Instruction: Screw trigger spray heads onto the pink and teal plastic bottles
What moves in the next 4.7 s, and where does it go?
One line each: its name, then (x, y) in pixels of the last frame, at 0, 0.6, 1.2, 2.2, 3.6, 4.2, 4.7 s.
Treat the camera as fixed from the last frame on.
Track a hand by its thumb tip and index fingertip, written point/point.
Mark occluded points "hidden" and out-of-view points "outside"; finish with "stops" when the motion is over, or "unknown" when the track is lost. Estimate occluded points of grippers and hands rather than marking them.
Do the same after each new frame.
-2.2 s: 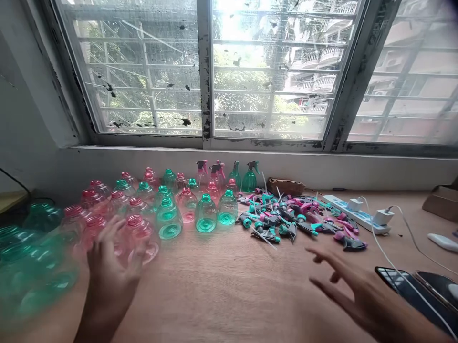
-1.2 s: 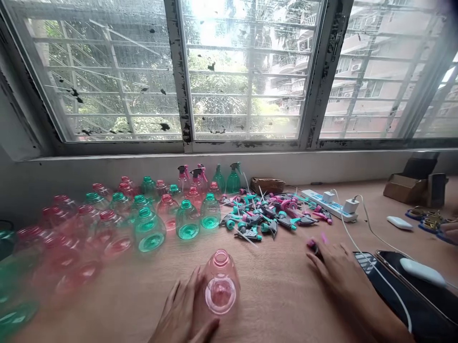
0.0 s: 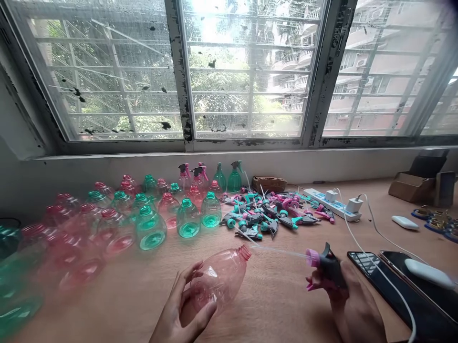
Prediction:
pink plastic bottle: (219, 279) (231, 288) (240, 297) (244, 304) stops
black and pink trigger spray head: (326, 267) (298, 275) (294, 295) (300, 297) (300, 302) stops
left hand: (209, 295)/(200, 266) (220, 313)/(212, 266) (222, 333)/(209, 267) (226, 338)/(216, 271) (221, 332)/(215, 270) (218, 334)/(211, 268) (219, 319)/(213, 267)
right hand: (341, 261)/(324, 259) (295, 281)/(291, 269) (278, 303)/(273, 287) (280, 309)/(277, 295) (282, 317)/(276, 300) (283, 322)/(276, 303) (283, 322)/(277, 302)

